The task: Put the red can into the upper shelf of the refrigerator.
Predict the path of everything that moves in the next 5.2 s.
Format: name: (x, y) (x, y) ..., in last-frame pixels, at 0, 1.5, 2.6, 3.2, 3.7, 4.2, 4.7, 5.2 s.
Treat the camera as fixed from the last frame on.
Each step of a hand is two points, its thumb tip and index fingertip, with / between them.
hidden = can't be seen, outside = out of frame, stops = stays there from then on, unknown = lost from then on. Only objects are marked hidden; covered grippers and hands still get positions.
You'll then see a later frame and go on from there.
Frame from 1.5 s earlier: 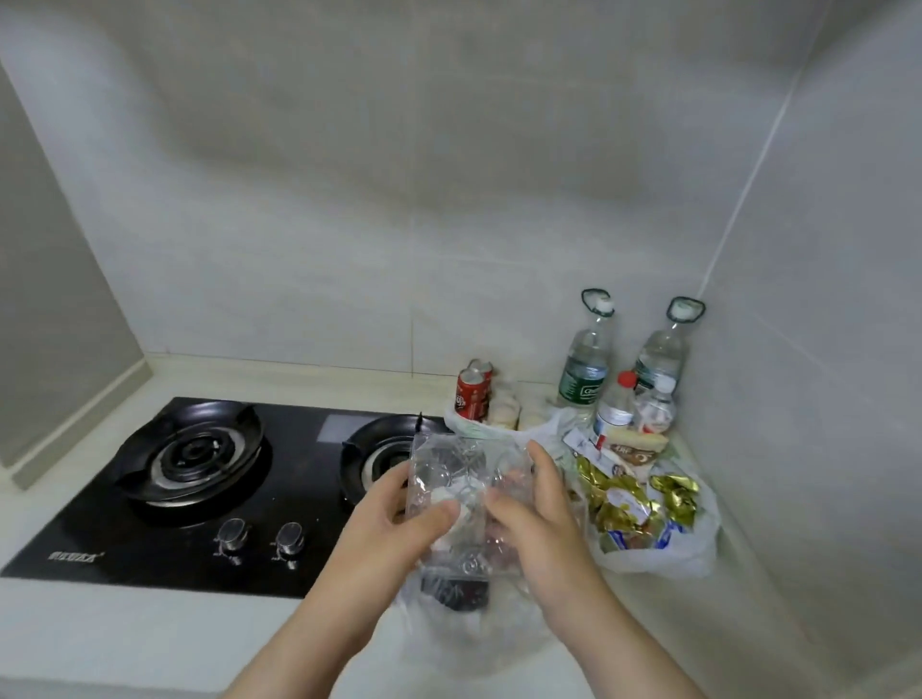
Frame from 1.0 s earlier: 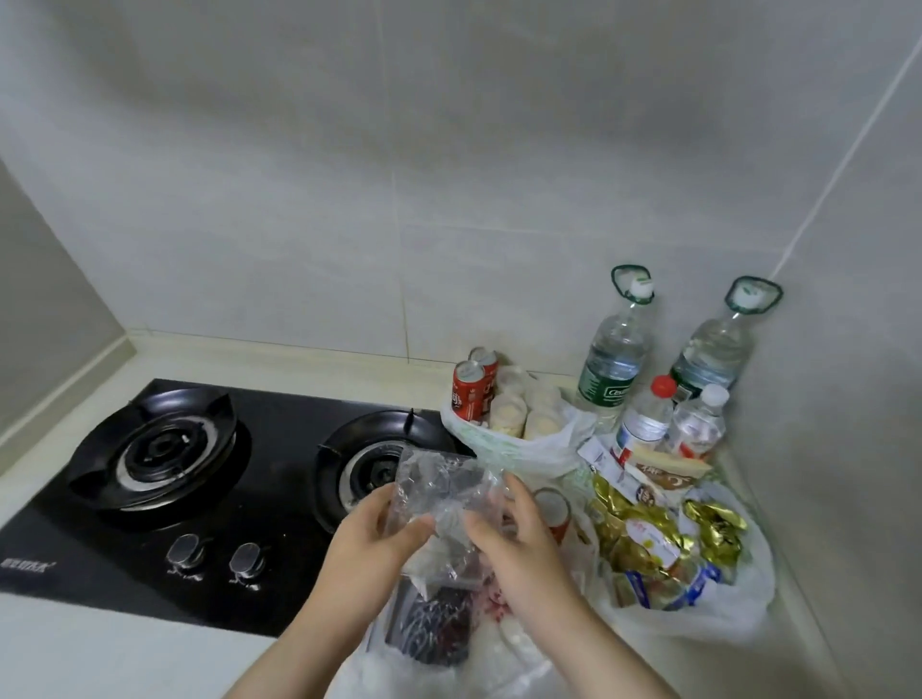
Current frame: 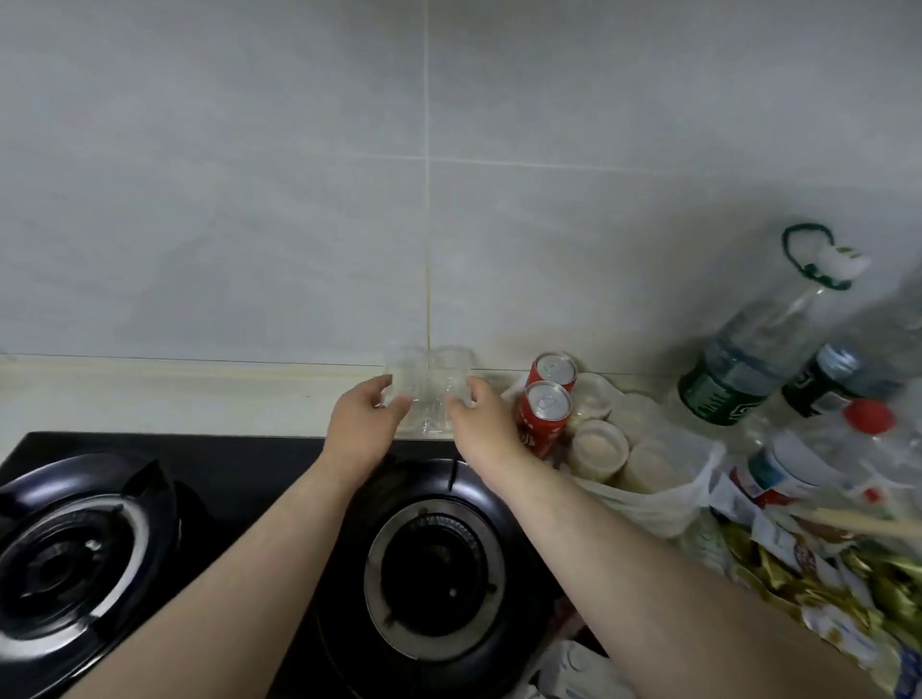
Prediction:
clear plastic tray: (428, 389) (432, 415) (432, 415) hidden hidden hidden hidden hidden
red cola can: (543, 418) (534, 415) (493, 397) (480, 391) (601, 405) hidden hidden hidden
red cola can: (552, 376) (552, 376) (547, 395) (563, 366) (811, 465) hidden hidden hidden
left hand: (408, 396)/(395, 379) (553, 443)/(542, 391) (534, 404)/(511, 366) (523, 394)/(492, 346) (701, 405)/(692, 302) unknown
right hand: (452, 392)/(458, 380) (596, 434)/(581, 424) (545, 405)/(546, 381) (566, 367)/(578, 330) (866, 436)/(894, 364) unknown

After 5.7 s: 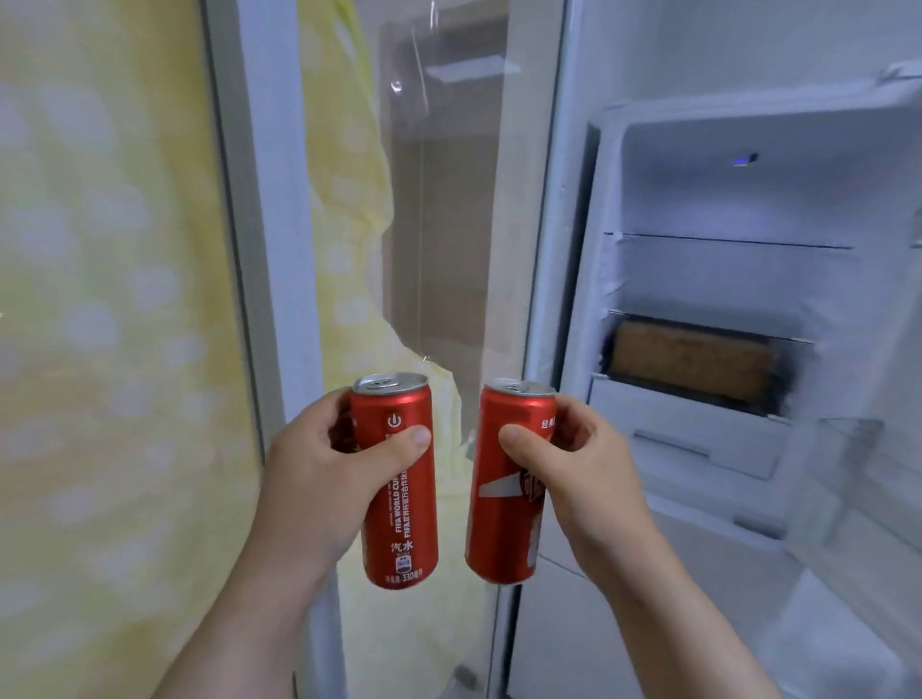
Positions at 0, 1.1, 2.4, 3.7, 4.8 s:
red cola can: (395, 480) (680, 297) (697, 197) (667, 201) (668, 204)
red cola can: (510, 480) (787, 314) (741, 194) (702, 201) (696, 204)
left hand: (434, 442)/(409, 397) (695, 266)/(683, 258) (716, 170)/(705, 173) (667, 216)/(662, 209) (672, 214)/(660, 206)
right hand: (498, 436)/(511, 403) (776, 291)/(790, 278) (737, 172)/(747, 170) (698, 210)/(704, 206) (688, 213)/(699, 207)

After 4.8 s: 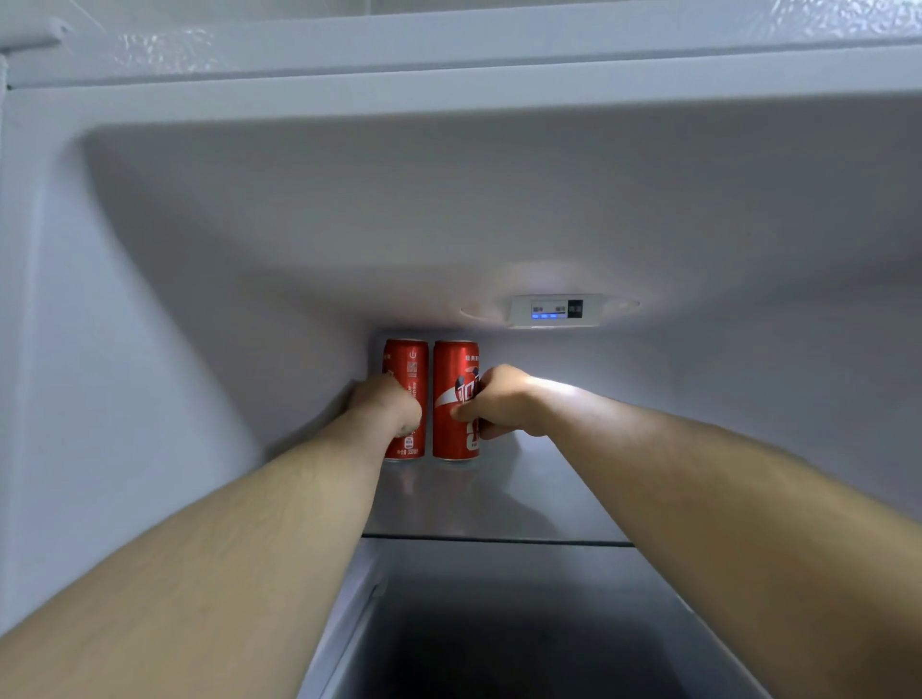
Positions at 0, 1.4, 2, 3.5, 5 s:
red cola can: (405, 398) (415, 390) (423, 386) hidden hidden
left hand: (416, 418)/(393, 399) (469, 422)/(441, 385) (469, 429)/(444, 405) unknown
right hand: (446, 415)/(464, 398) (506, 414)/(512, 378) (554, 442)/(561, 412) unknown

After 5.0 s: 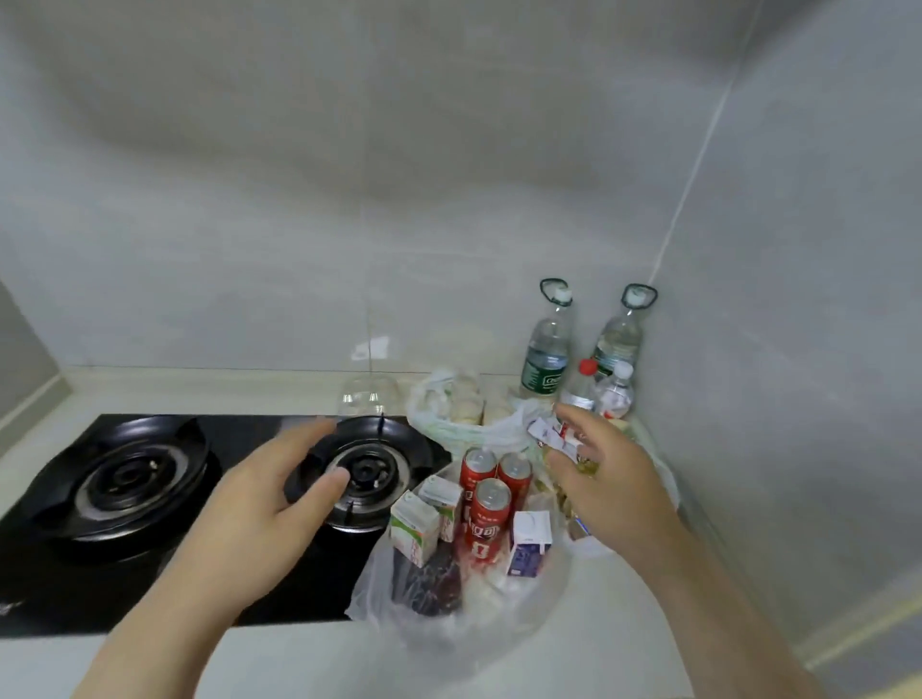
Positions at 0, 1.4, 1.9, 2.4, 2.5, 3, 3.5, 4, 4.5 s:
red cola can: (488, 520) (503, 492) (517, 454) (472, 405) (448, 410) (167, 523) hidden hidden hidden
red cola can: (514, 483) (515, 480) (538, 448) (529, 403) (515, 403) (320, 446) outside hidden hidden
left hand: (340, 475)/(338, 416) (513, 503)/(489, 486) (526, 470)/(501, 437) (466, 404)/(439, 373) (442, 401)/(418, 373) (174, 482)/(122, 441) unknown
right hand: (552, 453)/(551, 402) (509, 491)/(503, 464) (539, 458)/(537, 424) (524, 406)/(536, 366) (510, 401)/(521, 362) (303, 433)/(307, 380) outside unknown

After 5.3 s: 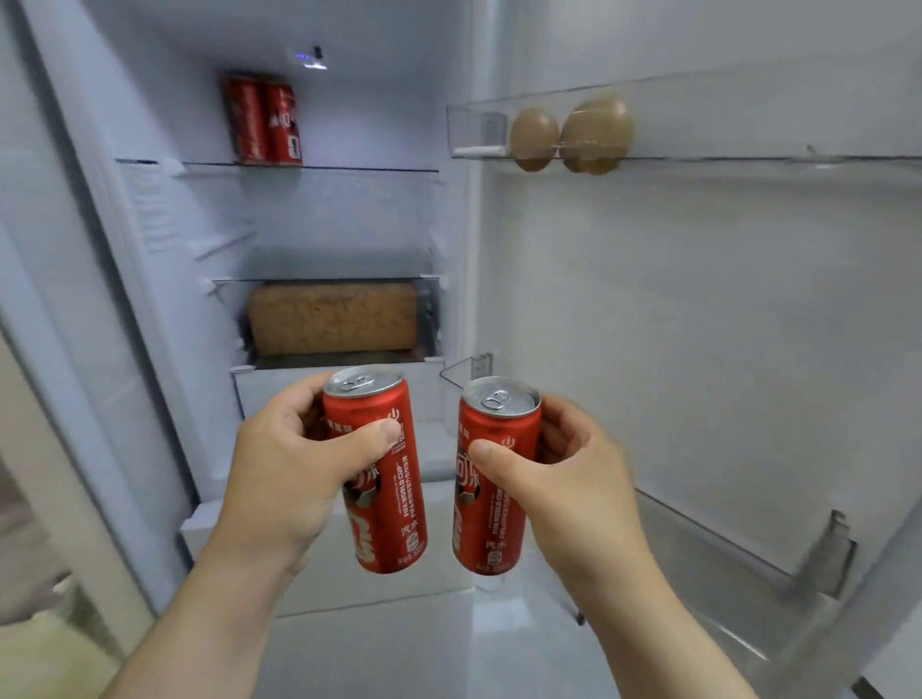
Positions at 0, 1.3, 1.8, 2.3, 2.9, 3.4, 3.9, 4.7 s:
red cola can: (375, 470) (254, 104) (268, 98) (276, 106) (273, 109) (281, 113) (294, 110) (304, 112)
red cola can: (494, 476) (322, 108) (335, 103) (346, 112) (347, 115) (347, 115) (340, 112) (338, 117)
left hand: (413, 439)/(375, 378) (247, 42)/(240, 62) (259, 48)/(250, 59) (276, 58)/(268, 74) (290, 83)/(259, 64) (296, 126)/(273, 104) (307, 140)/(274, 61) (312, 141)/(291, 55)
right hand: (472, 454)/(507, 403) (306, 59)/(316, 68) (318, 54)/(330, 67) (326, 69)/(338, 79) (335, 110)/(367, 75) (338, 134)/(360, 98) (334, 126)/(348, 60) (335, 141)/(340, 66)

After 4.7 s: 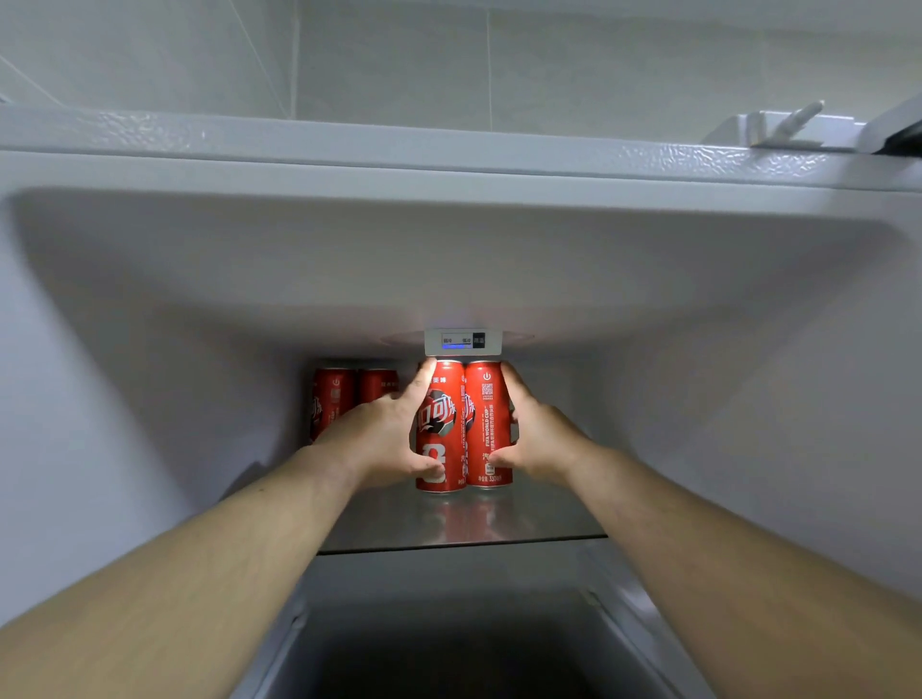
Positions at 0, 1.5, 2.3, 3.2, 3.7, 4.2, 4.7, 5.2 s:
red cola can: (441, 425) (420, 422) stops
red cola can: (487, 424) (461, 421) (458, 419) (461, 417) stops
left hand: (449, 468)/(431, 349) (424, 449)/(399, 381) (411, 446)/(397, 357) (426, 444)/(406, 363) (424, 445)/(406, 370) (414, 452)/(397, 380) (453, 464)/(416, 447) (494, 587)/(454, 503)
right hand: (480, 460)/(493, 356) (456, 453)/(467, 395) (456, 449)/(466, 380) (443, 436)/(466, 400) (453, 434)/(470, 401) (462, 461)/(465, 430) (499, 451)/(502, 410) (591, 556)/(577, 491)

